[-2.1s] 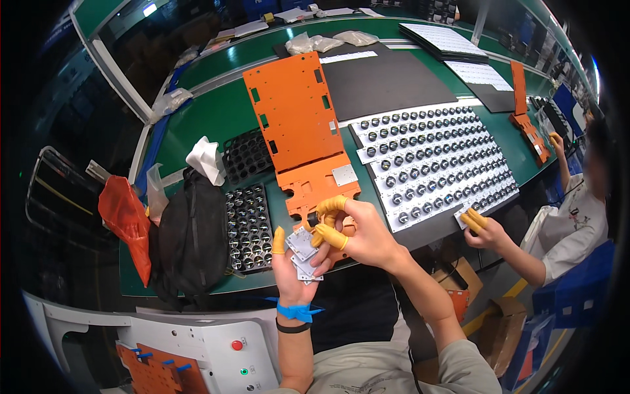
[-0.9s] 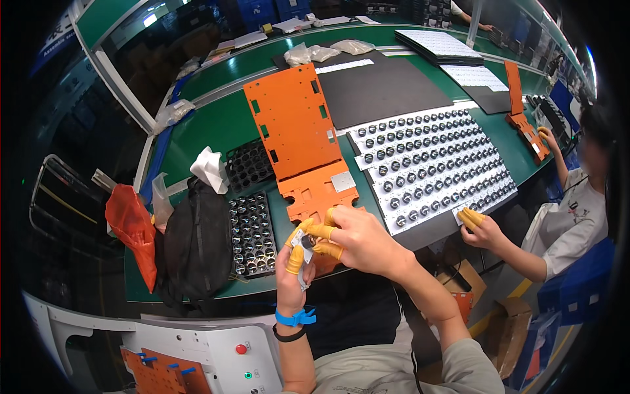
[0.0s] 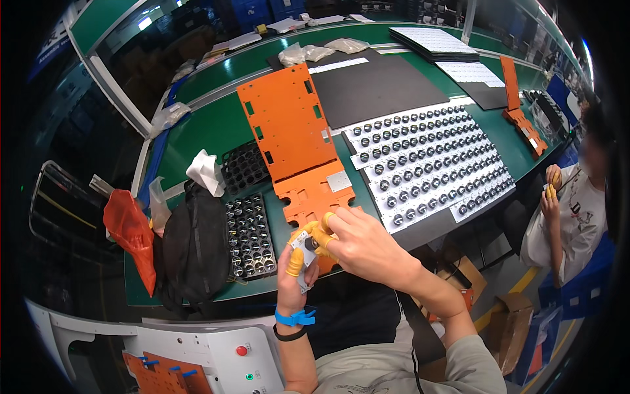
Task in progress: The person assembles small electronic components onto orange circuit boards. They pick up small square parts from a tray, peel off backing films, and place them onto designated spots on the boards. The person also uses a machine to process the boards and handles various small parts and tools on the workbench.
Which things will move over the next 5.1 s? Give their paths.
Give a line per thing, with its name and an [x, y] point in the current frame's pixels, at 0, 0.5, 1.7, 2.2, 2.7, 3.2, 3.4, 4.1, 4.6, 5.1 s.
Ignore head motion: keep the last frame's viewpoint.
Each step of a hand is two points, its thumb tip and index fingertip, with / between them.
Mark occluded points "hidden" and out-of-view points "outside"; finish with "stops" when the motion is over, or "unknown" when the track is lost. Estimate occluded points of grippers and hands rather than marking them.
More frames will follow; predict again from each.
small white square circuit board: [304, 247] [305, 254] [350, 204] stops
small white square circuit board: hidden hidden [314, 265] [304, 261] [273, 285] [265, 288] [263, 281] [295, 278] [313, 270] [322, 271]
small round black component: hidden hidden hidden hidden hidden hidden hidden [299, 273] [320, 268] [327, 267]
left hand: [295, 248]/[310, 229] [286, 253]/[312, 237] [297, 249]/[328, 239] [281, 253]/[318, 244] [256, 278]/[283, 268] [244, 285]/[272, 270] [246, 284]/[271, 269] [293, 288]/[285, 257] [332, 282]/[301, 252] [343, 279]/[313, 253]
right hand: [334, 248]/[338, 246] [325, 258]/[314, 236] [353, 202]/[372, 212] [353, 204]/[372, 210] [275, 217]/[291, 213] [247, 212]/[253, 206] [246, 212]/[251, 204] [313, 280]/[296, 262] [326, 274]/[322, 261] [333, 275]/[332, 262]

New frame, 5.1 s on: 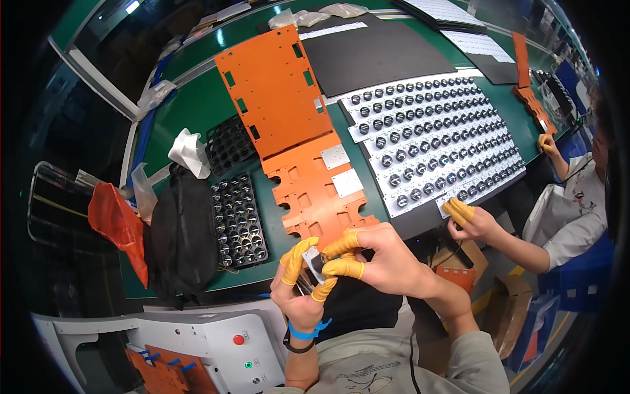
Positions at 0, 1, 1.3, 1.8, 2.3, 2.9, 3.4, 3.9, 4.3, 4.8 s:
small white square circuit board: [315, 264] [372, 198] [365, 209] [363, 212] stops
small white square circuit board: hidden hidden hidden hidden hidden hidden [276, 282] [276, 277] [276, 271] [290, 273]
small round black component: hidden hidden hidden hidden hidden hidden hidden hidden [256, 215] [301, 266]
left hand: [340, 274]/[306, 243] [337, 249]/[305, 225] [309, 254]/[296, 231] [282, 254]/[299, 249] [276, 255]/[296, 239] [276, 262]/[301, 246] [259, 277]/[276, 256] [255, 272]/[283, 254] [254, 271]/[283, 246] [273, 281]/[293, 240]
right hand: [328, 271]/[327, 255] [376, 202]/[384, 205] [371, 207]/[390, 218] [365, 210]/[390, 218] [316, 293]/[301, 254] [297, 301]/[277, 265] [240, 209]/[243, 191] [234, 186]/[242, 179] [258, 224]/[266, 210] [310, 272]/[301, 251]

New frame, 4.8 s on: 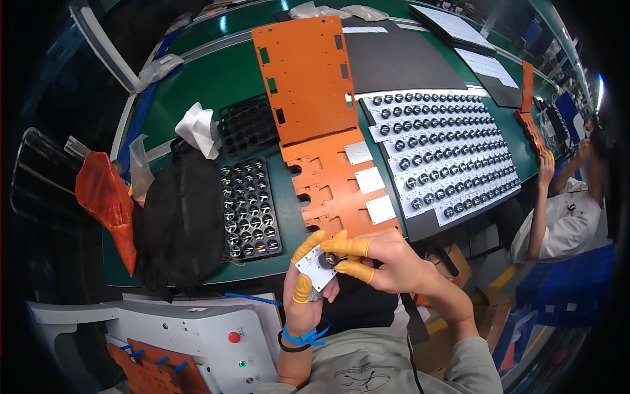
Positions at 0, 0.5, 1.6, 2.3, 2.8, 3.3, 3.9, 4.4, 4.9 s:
small white square circuit board: [316, 268] [333, 268] [316, 218] [292, 170] [294, 168] [294, 169] [294, 170] [293, 168] [300, 169]
left hand: [303, 276]/[316, 233] [339, 279]/[317, 240] [315, 216]/[306, 219] [278, 171]/[267, 176] [284, 170]/[272, 179] [283, 172]/[272, 178] [285, 172]/[274, 179] [287, 171]/[275, 175] [246, 265]/[252, 234]
right hand: [336, 266]/[329, 245] [348, 270]/[341, 248] [346, 247]/[348, 220] [338, 249]/[339, 238] [337, 254]/[339, 242] [336, 254]/[342, 245] [335, 259]/[340, 242] [336, 249]/[339, 234] [324, 236]/[322, 209]

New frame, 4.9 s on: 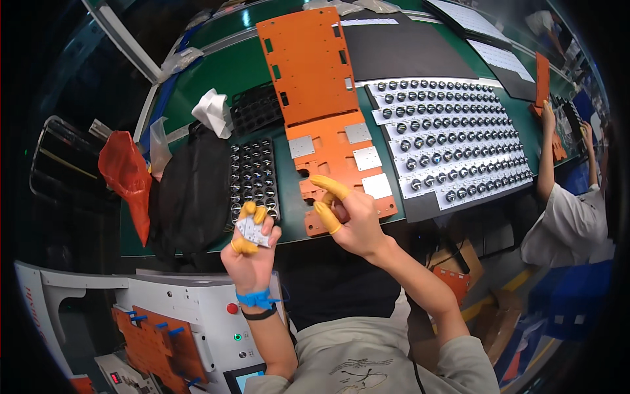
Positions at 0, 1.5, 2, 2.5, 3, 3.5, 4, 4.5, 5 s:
small white square circuit board: [252, 231] [257, 247] [275, 250] [286, 248] [286, 238] [317, 233] [332, 222] [296, 174] [306, 176]
small round black component: hidden [271, 243] [283, 246] [292, 244] [289, 232] [315, 224] [328, 218] hidden hidden
left hand: [243, 229]/[251, 202] [243, 242]/[271, 220] [269, 254]/[282, 219] [285, 253]/[283, 217] [279, 239]/[289, 207] [304, 228]/[319, 210] [326, 227]/[321, 214] [286, 185]/[277, 183] [297, 184]/[288, 183]
right hand: [318, 208]/[317, 181] [284, 253]/[274, 232] [294, 256]/[286, 234] [300, 253]/[298, 235] [303, 263]/[296, 220] [322, 235]/[315, 209] [331, 231]/[325, 203] [337, 216]/[338, 191] [338, 213]/[341, 189]

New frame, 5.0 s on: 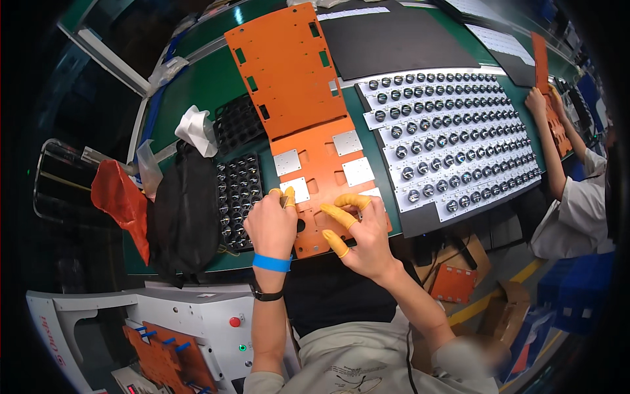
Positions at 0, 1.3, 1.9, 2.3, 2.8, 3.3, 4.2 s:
small white square circuit board: hidden [208, 283] [241, 274] [261, 270] [272, 258] [323, 246] [301, 222]
small round black component: hidden hidden [245, 268] [265, 270] [276, 256] [320, 237] hidden
left hand: [287, 199]/[278, 198] [197, 286]/[200, 259] [249, 297]/[227, 249] [285, 280]/[248, 245] [294, 272]/[259, 234] [326, 256]/[311, 224] [292, 228]/[283, 231]
right hand: [328, 232]/[329, 208] [236, 232]/[242, 221] [255, 280]/[238, 256] [274, 280]/[269, 259] [286, 270]/[281, 248] [323, 247]/[324, 226] [340, 239]/[340, 207]

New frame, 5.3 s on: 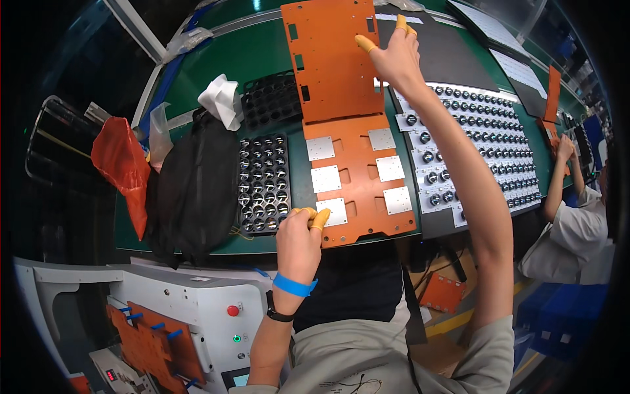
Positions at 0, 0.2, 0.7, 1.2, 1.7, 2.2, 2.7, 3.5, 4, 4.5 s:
orange hinged fixture: [345, 119] [346, 118] [355, 141] [359, 175] [358, 175] [362, 177] [368, 189] [132, 345] [140, 352] [139, 352]
left hand: [321, 215]/[315, 216] [323, 214]/[315, 218] [323, 213]/[316, 222] [306, 221]/[323, 229] [305, 237]/[331, 225] [356, 251]/[342, 233] [364, 268]/[350, 254] outside/[184, 393] [176, 384]/[176, 386] [166, 386]/[164, 382]
right hand: [359, 42]/[401, 25] [359, 31]/[382, 21] [396, 93]/[401, 82] [405, 215]/[400, 199] [390, 234]/[388, 196] [405, 211]/[415, 174] [426, 205]/[413, 191] [153, 337]/[144, 313] [136, 337]/[142, 329] [178, 355]/[134, 328]

